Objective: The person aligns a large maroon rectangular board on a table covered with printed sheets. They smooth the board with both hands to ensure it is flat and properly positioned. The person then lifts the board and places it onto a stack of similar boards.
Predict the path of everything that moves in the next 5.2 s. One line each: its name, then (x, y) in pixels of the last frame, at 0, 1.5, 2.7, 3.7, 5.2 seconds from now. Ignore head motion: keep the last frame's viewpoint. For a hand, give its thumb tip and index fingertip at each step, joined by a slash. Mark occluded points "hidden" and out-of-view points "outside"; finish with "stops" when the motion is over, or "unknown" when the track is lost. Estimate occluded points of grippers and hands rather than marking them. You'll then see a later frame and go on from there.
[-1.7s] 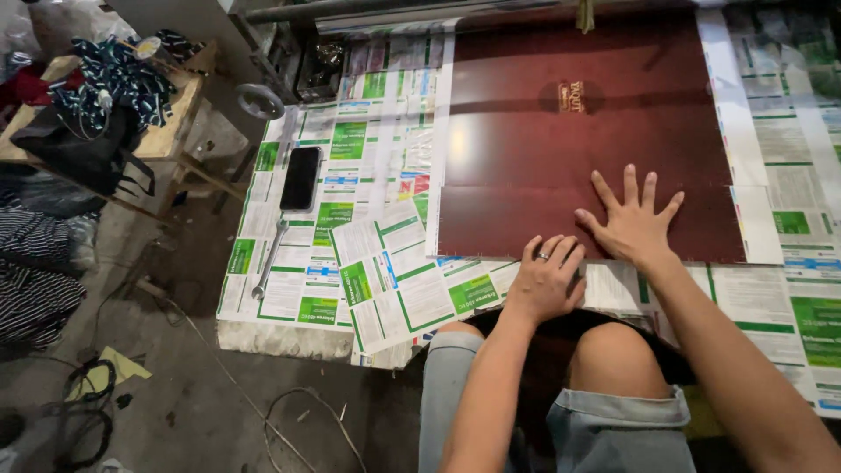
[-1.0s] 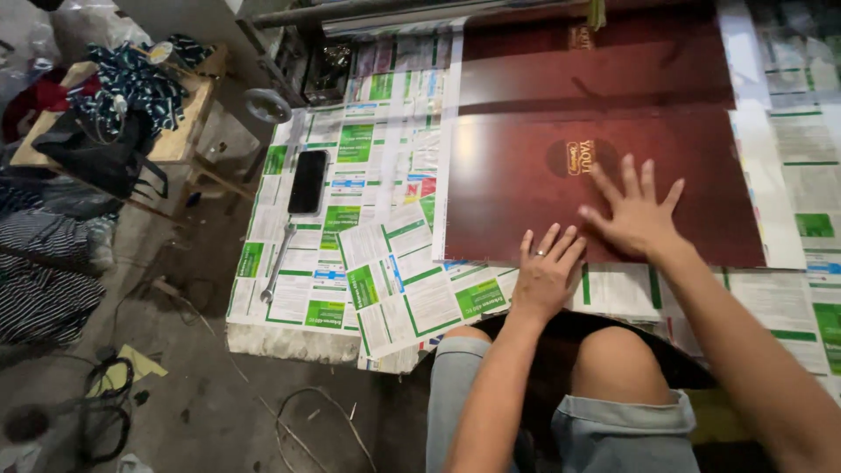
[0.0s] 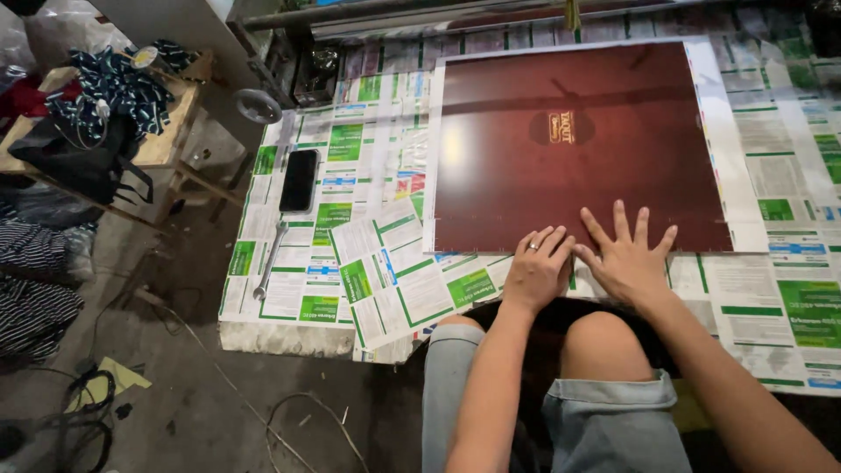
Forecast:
maroon printed sheet: (573, 131) (571, 43) hidden hidden hidden
maroon printed sheet: hidden (577, 158) (562, 82) (566, 38) hidden
maroon printed sheet: hidden hidden (581, 208) (592, 123) (564, 59)
left hand: (570, 258)/(570, 239) (562, 255)/(574, 230) (560, 259)/(568, 242) (567, 255)/(577, 233) (554, 250)/(557, 229)
right hand: (578, 251)/(586, 210) (605, 244)/(581, 218) (567, 198)/(582, 156) (632, 194)/(615, 187) (577, 252)/(578, 199)

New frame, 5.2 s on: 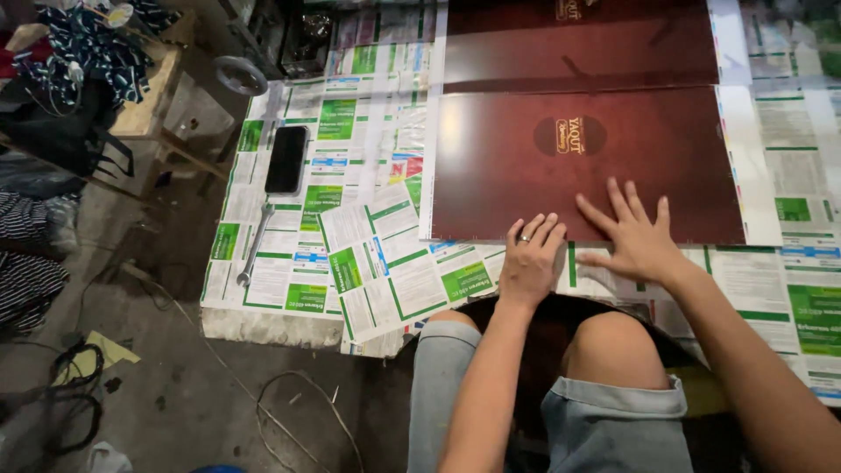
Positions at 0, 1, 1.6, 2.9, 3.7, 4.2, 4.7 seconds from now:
maroon printed sheet: (581, 155) (578, 116) (577, 62) hidden hidden hidden hidden
maroon printed sheet: hidden hidden (582, 195) (580, 120) (573, 52) (579, 46) hidden
maroon printed sheet: hidden hidden hidden (578, 231) (578, 231) (580, 150) (592, 114)
right hand: (579, 248)/(584, 191) (576, 240)/(585, 198) (569, 183)/(586, 138) (579, 240)/(585, 201) (563, 169)/(580, 126) (589, 266)/(578, 217) (616, 217)/(599, 183)

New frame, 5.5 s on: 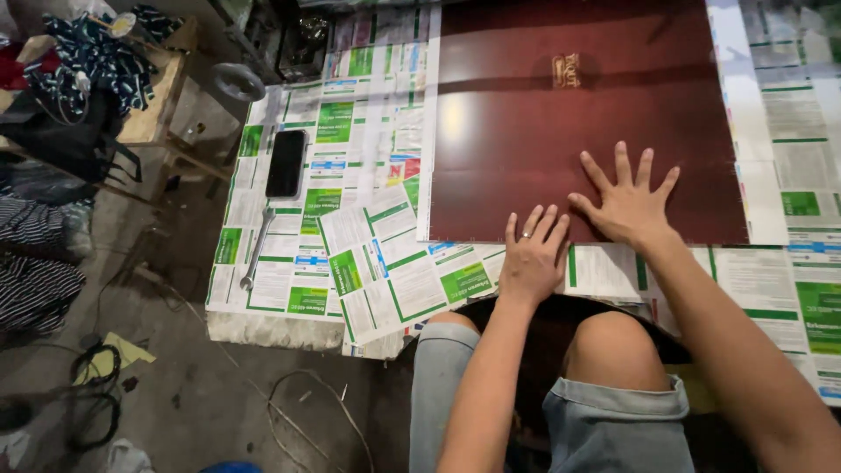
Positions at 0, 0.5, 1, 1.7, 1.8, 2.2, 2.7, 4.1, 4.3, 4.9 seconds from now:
maroon printed sheet: (576, 74) (577, 35) (577, 35) hidden hidden hidden hidden hidden hidden hidden
maroon printed sheet: (585, 205) (585, 205) (583, 138) (573, 124) (571, 118) (568, 82) (563, 38) hidden hidden hidden
maroon printed sheet: hidden hidden (574, 229) (574, 229) (574, 229) (574, 229) (574, 229) (569, 88) (566, 74) (572, 25)
maroon printed sheet: hidden hidden hidden hidden hidden hidden hidden (577, 208) (577, 208) (580, 140)
left hand: (567, 244)/(565, 216) (564, 243)/(562, 216) (564, 251)/(582, 236) (540, 255)/(548, 231) (540, 254)/(545, 231) (537, 251)/(544, 228) (541, 247)/(539, 224) (534, 246)/(546, 223) (534, 244)/(542, 221) (530, 240)/(545, 219)
right hand: (572, 200)/(586, 154) (565, 182)/(577, 134) (603, 220)/(577, 186) (586, 232)/(585, 197) (575, 244)/(586, 199) (570, 205)/(588, 157) (559, 160)/(579, 111) (576, 204)/(590, 158) (571, 190)/(589, 143) (575, 238)/(577, 179)

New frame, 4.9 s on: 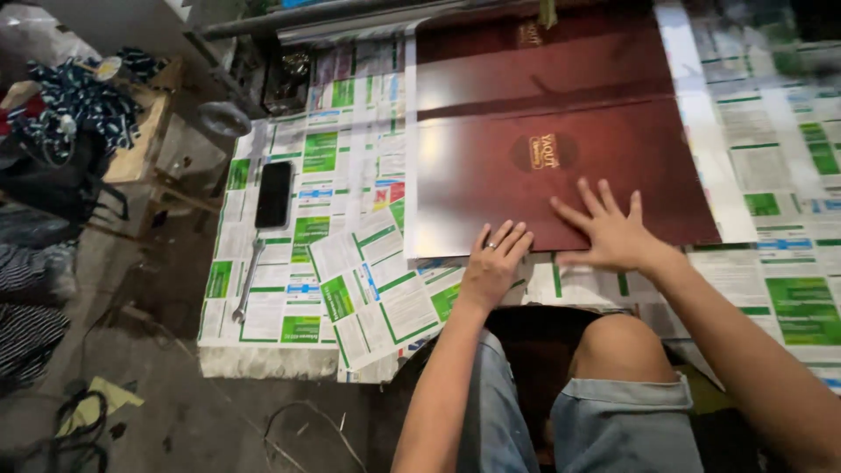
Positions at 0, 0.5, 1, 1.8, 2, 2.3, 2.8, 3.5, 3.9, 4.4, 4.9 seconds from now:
maroon printed sheet: (555, 158) (567, 119) (563, 133) (560, 61) (559, 40) (559, 40) hidden hidden hidden hidden hidden
maroon printed sheet: hidden (562, 238) (562, 238) (562, 238) (565, 159) (580, 149) (569, 133) (560, 84) (559, 55) (561, 47) hidden
maroon printed sheet: hidden hidden hidden hidden hidden (581, 230) (581, 230) (581, 230) (581, 230) (576, 158) (570, 121)
left hand: (516, 255)/(529, 234) (533, 261)/(538, 241) (525, 258)/(539, 239) (528, 264)/(529, 241) (528, 257)/(529, 237) (532, 252)/(549, 232) (542, 255)/(546, 235) (544, 255)/(538, 230) (540, 252)/(535, 231) (542, 247)/(541, 226) (544, 251)/(545, 235)
right hand: (558, 251)/(556, 194) (597, 204)/(580, 179) (566, 253)/(578, 207) (549, 197)/(568, 149) (559, 252)/(561, 197) (607, 206)/(581, 181) (588, 237)/(586, 195) (563, 206)/(579, 158) (559, 192)/(576, 146) (586, 244)/(581, 204) (588, 217)/(582, 190)

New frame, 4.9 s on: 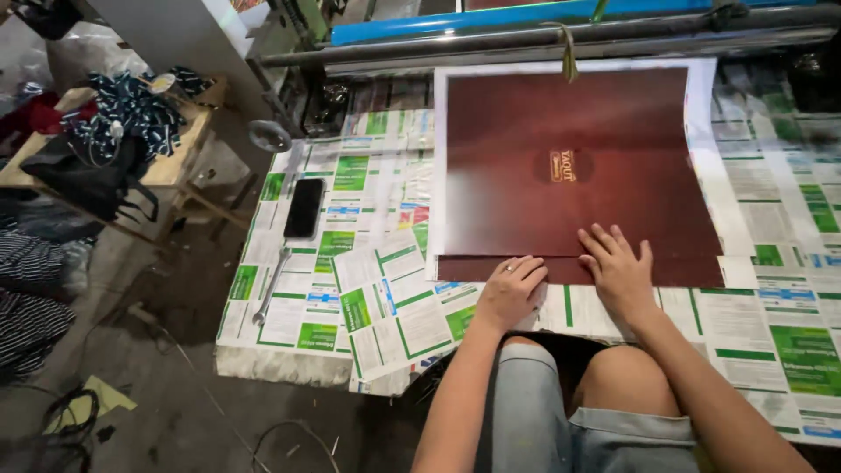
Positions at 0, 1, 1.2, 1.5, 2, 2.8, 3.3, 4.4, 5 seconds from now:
maroon printed sheet: (573, 166) (566, 142) (561, 127) (558, 99) (558, 99) hidden hidden hidden hidden
maroon printed sheet: (576, 271) (576, 271) (576, 271) (576, 271) (559, 188) (574, 159) (563, 126) (568, 95) hidden
maroon printed sheet: hidden hidden hidden hidden (569, 253) (569, 253) (569, 253) (560, 185) (568, 171)
left hand: (543, 285)/(544, 270) (544, 289)/(541, 266) (545, 287)/(543, 265) (543, 285)/(542, 265) (553, 281)/(582, 272) (541, 283)/(552, 271) (542, 285)/(551, 268) (556, 290)/(591, 286) (540, 287)/(553, 271)
right hand: (586, 257)/(582, 232) (562, 257)/(580, 214) (562, 236)/(582, 193) (558, 238)/(581, 194) (621, 252)/(596, 220) (567, 268)/(585, 228) (553, 230)/(576, 188) (635, 227)/(618, 207) (568, 281)/(579, 240)

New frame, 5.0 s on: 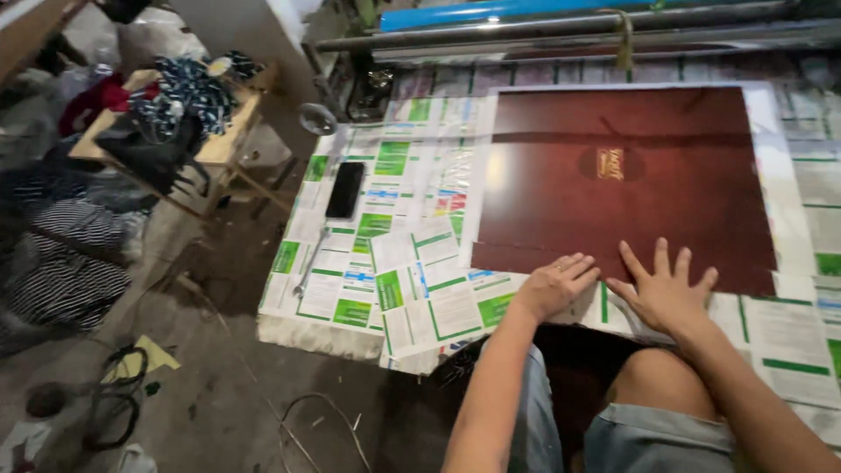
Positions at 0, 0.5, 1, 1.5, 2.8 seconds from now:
maroon printed sheet: (620, 164) (619, 129) (616, 91) (616, 91) hidden
maroon printed sheet: (620, 268) (620, 268) (620, 268) (611, 186) (613, 147)
left hand: (579, 286)/(595, 270) (584, 292)/(591, 270) (584, 288)/(591, 269) (602, 299)/(633, 289) (578, 288)/(586, 265)
right hand: (610, 282)/(626, 240) (604, 240)/(624, 197) (600, 268)/(613, 212) (657, 245)/(643, 219) (597, 252)/(618, 214)

